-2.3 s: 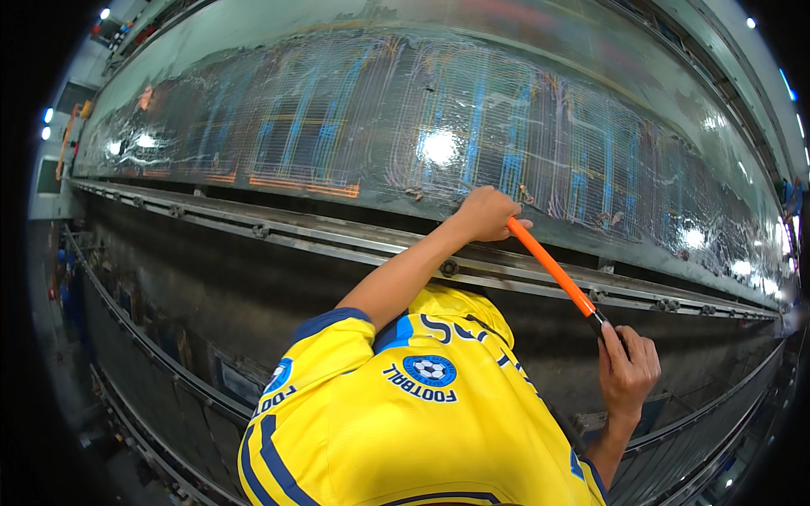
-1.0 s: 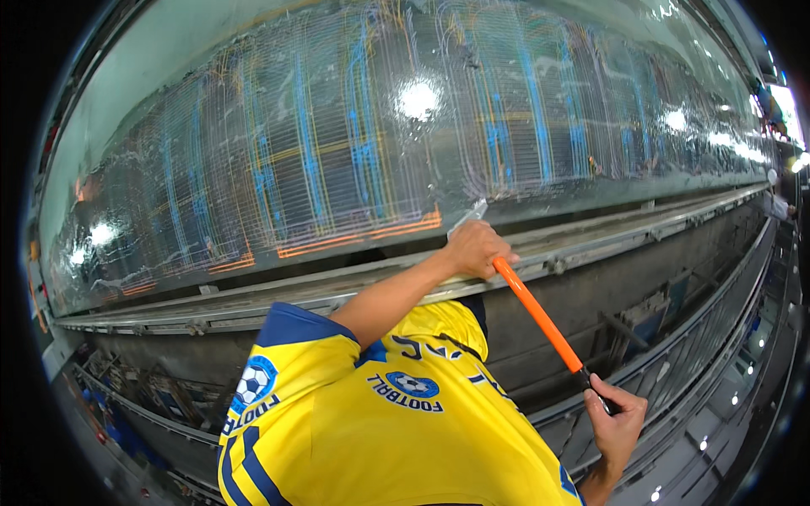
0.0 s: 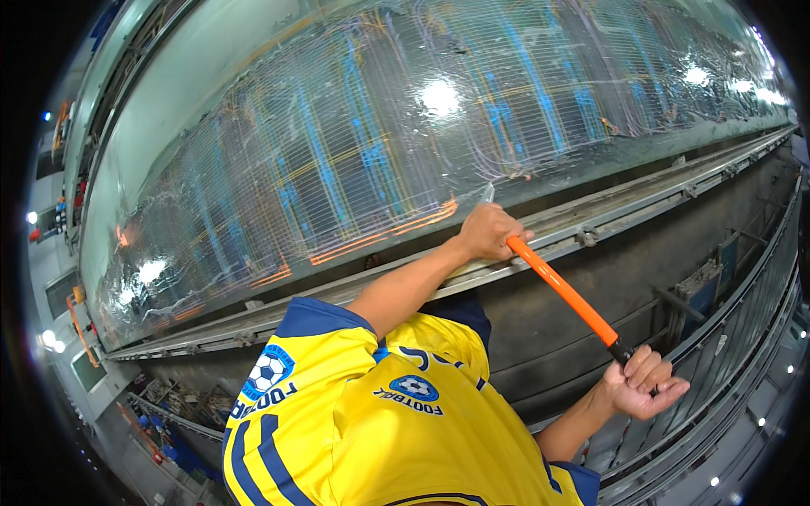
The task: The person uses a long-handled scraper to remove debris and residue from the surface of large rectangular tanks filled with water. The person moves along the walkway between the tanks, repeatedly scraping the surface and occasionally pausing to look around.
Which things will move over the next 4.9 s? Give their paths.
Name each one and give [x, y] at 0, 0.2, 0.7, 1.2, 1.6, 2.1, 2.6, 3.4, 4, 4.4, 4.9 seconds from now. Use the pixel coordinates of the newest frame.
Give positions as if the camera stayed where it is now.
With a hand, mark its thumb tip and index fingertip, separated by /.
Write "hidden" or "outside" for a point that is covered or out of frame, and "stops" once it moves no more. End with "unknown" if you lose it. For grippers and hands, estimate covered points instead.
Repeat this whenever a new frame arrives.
orange long-handled scraper: [561, 287] [512, 308] [439, 343] [380, 325] [353, 260] [371, 352] [393, 352] [332, 338] [374, 332] [366, 351] [371, 327]
left hand: [528, 241]/[505, 243] [490, 260]/[470, 262] [439, 285]/[417, 279] [410, 256]/[396, 247] [279, 341]/[292, 328] [376, 430]/[381, 426] [400, 434]/[386, 420] [345, 416]/[327, 406] [383, 415]/[366, 404] [376, 428]/[358, 417] [385, 408]/[367, 395]
right hand: [686, 389]/[660, 389] [635, 427]/[600, 430] [526, 479]/[501, 471] [333, 420]/[353, 422] [335, 336]/[326, 327] [367, 318]/[371, 302] [384, 314]/[400, 285] [324, 291]/[340, 264] [363, 287]/[380, 263] [359, 305]/[375, 276] [357, 279]/[373, 252]

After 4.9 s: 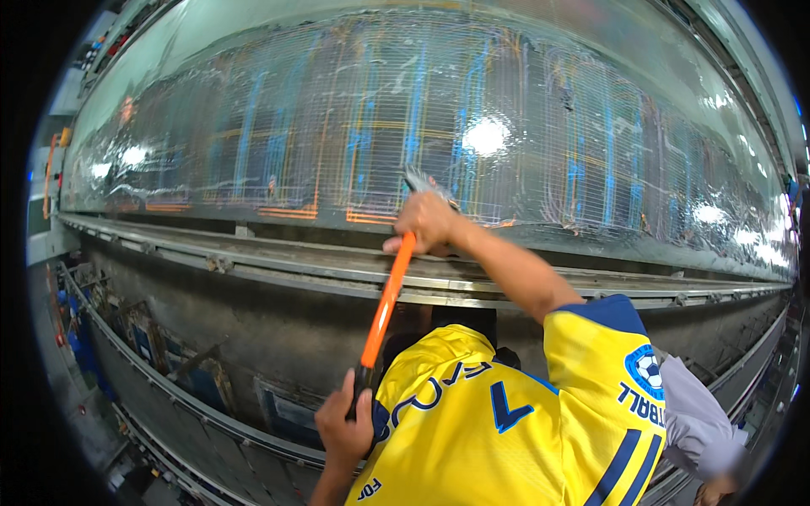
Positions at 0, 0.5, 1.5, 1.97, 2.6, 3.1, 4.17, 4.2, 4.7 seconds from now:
orange long-handled scraper: [389, 301] [408, 326] [447, 322] [439, 339] [452, 319] [566, 226] [540, 306] [541, 308] [414, 283]
left hand: [368, 393]/[354, 372] [369, 424]/[357, 400] [393, 409]/[393, 379] [408, 440]/[395, 424] [411, 411]/[400, 377] [566, 301]/[552, 296] [507, 263]/[482, 267] [506, 263]/[481, 267] [388, 244]/[385, 240]
right hand: [388, 248]/[418, 230] [412, 281]/[441, 266] [469, 264]/[496, 266] [442, 284]/[466, 276] [490, 243]/[495, 230] [585, 288]/[580, 257] [615, 375]/[619, 350] [614, 375]/[618, 349] [482, 368]/[493, 336]

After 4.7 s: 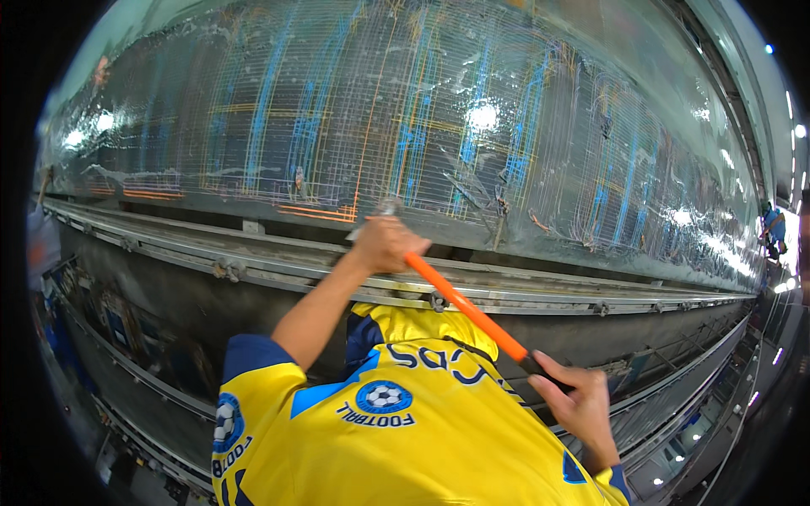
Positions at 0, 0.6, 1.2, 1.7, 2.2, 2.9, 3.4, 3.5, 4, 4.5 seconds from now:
orange long-handled scraper: [463, 305] [536, 325] [472, 303] [500, 317] [454, 298] [255, 242] [429, 319] [401, 312] [270, 292] [225, 242]
left hand: [423, 255]/[420, 251] [511, 271]/[490, 269] [440, 246]/[422, 246] [465, 259]/[446, 258] [429, 234]/[401, 242] [248, 190]/[237, 193] [421, 264]/[391, 254] [396, 257]/[368, 252] [283, 241]/[263, 242] [226, 194]/[219, 195]
right hand: [536, 385]/[543, 359] [589, 409]/[595, 388] [536, 395]/[546, 368] [552, 407]/[561, 380] [538, 396]/[542, 360] [320, 341]/[318, 304] [480, 430]/[491, 402] [457, 426]/[468, 400] [292, 411]/[295, 379] [251, 337]/[252, 303]

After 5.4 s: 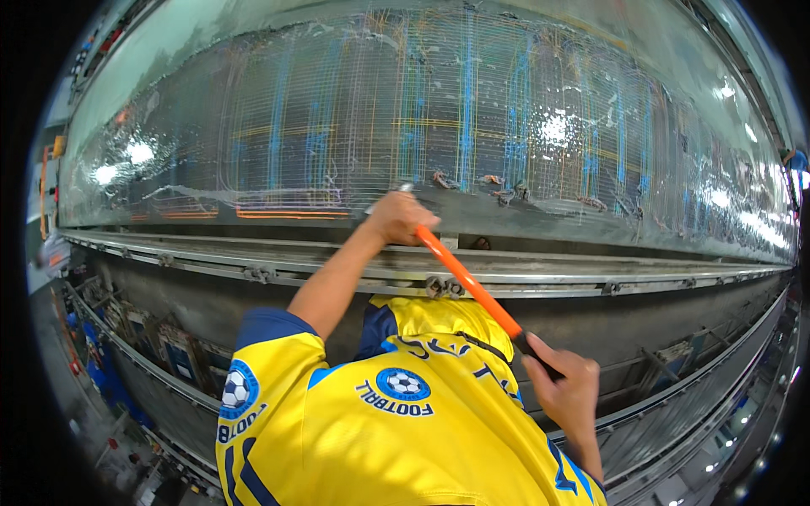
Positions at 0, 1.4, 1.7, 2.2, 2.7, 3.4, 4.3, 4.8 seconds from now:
orange long-handled scraper: [470, 282] [355, 275] [346, 267] [403, 299] [288, 277] [349, 288] [196, 255] [219, 261]
left hand: [430, 230]/[424, 226] [350, 225]/[329, 234] [335, 216]/[321, 221] [393, 247]/[369, 247] [296, 233]/[278, 238] [343, 240]/[333, 235] [220, 219]/[209, 226] [228, 219]/[224, 217]
right hand: [529, 366]/[533, 342] [410, 362]/[411, 330] [411, 368]/[412, 333] [455, 406]/[460, 365] [310, 378]/[313, 336] [373, 398]/[391, 368] [172, 321]/[177, 294] [218, 350]/[226, 330]

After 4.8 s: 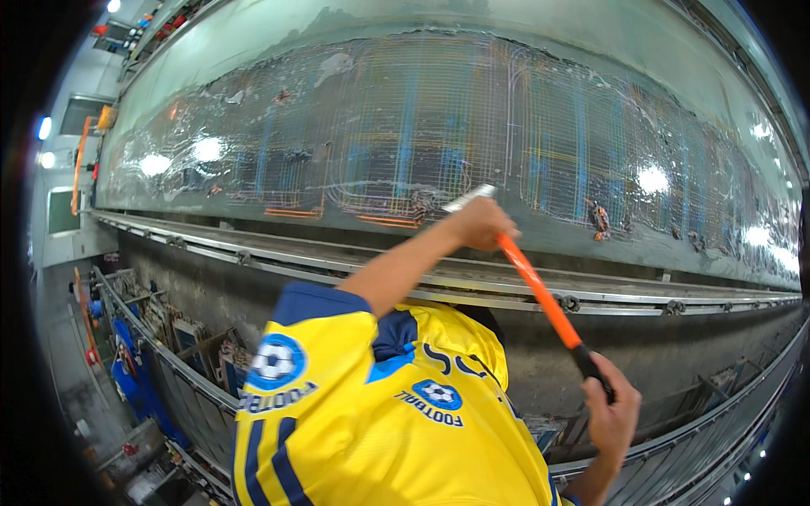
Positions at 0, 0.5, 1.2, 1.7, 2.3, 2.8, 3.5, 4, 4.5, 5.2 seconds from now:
orange long-handled scraper: [539, 291] [524, 296] [349, 247] [542, 307] [497, 283] [337, 236] [414, 267] [317, 254] [399, 285] [291, 265]
left hand: [509, 242]/[498, 238] [501, 254]/[477, 259] [341, 212]/[325, 213] [522, 258]/[510, 255] [479, 244]/[459, 246] [332, 193]/[322, 197] [409, 231]/[388, 238] [319, 224]/[302, 231] [399, 245]/[380, 242] [310, 234]/[295, 238]
right hand: [590, 386]/[594, 363] [590, 379]/[594, 349] [384, 318]/[383, 290] [580, 403]/[594, 380] [548, 378]/[554, 342] [383, 295]/[376, 264] [464, 355]/[457, 316] [333, 312]/[336, 282] [419, 383]/[434, 353] [274, 335]/[284, 307]

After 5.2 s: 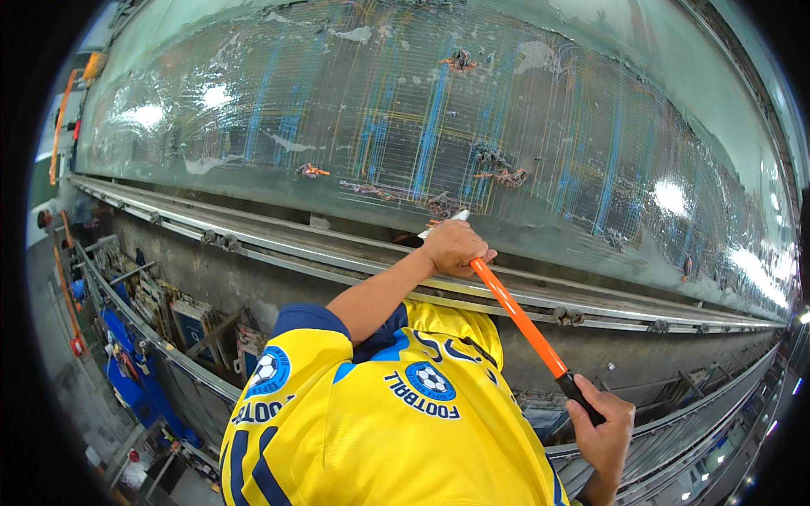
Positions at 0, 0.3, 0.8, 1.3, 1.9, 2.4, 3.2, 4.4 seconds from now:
orange long-handled scraper: [516, 314] [417, 261] [585, 340] [581, 322] [359, 241] [560, 335] [382, 250] [312, 238]
left hand: [488, 257]/[467, 259] [389, 203]/[376, 206] [574, 283]/[557, 273] [549, 271]/[530, 265] [350, 195]/[334, 199] [543, 278]/[533, 270] [362, 199]/[361, 198] [319, 199]/[315, 193]
right hand: [567, 408]/[577, 379] [474, 353]/[480, 325] [628, 447]/[616, 444] [673, 429]/[649, 429] [499, 359]/[463, 362] [617, 460]/[590, 456] [515, 368]/[481, 371] [385, 388]/[358, 380]

